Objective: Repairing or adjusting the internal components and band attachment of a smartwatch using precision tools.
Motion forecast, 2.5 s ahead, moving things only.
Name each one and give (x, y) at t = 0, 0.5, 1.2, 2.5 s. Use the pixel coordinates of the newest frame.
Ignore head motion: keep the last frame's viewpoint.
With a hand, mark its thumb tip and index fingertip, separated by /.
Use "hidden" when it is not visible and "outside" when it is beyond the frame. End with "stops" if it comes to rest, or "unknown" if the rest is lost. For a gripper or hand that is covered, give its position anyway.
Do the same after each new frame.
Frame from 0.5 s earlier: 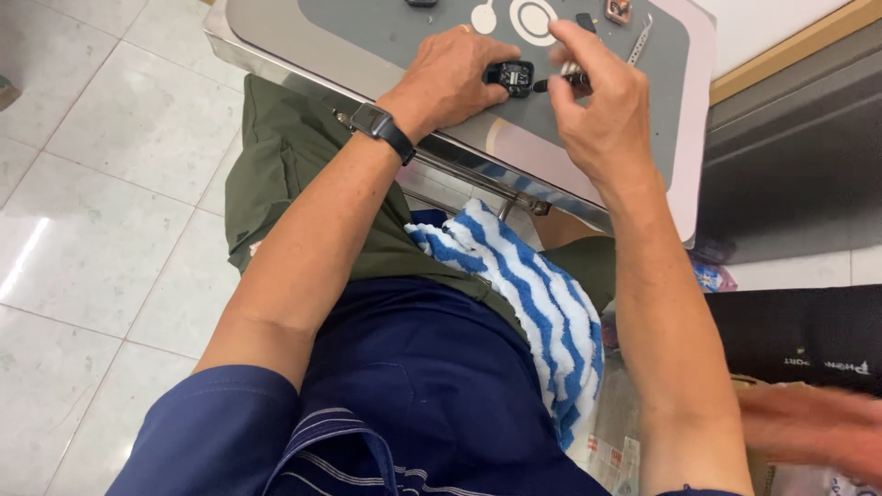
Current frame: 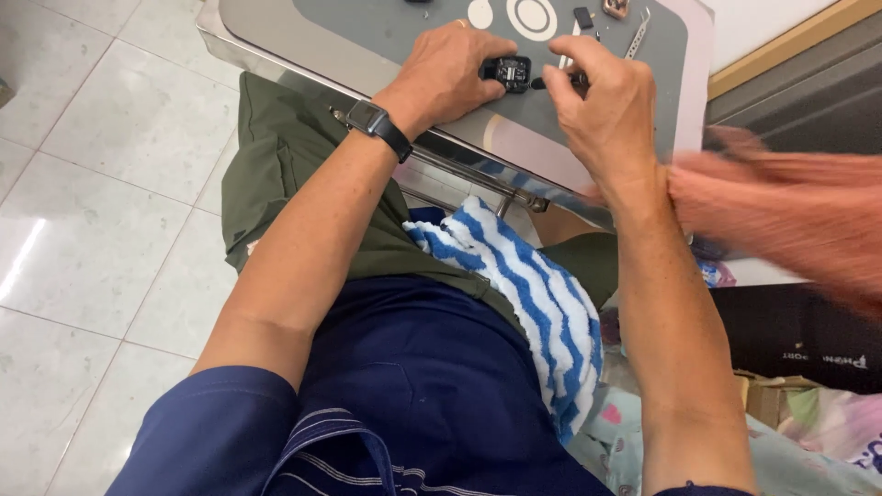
right hand: (555, 68)/(550, 44) (553, 65)/(545, 29) (553, 64)/(553, 33) (572, 71)/(562, 21)

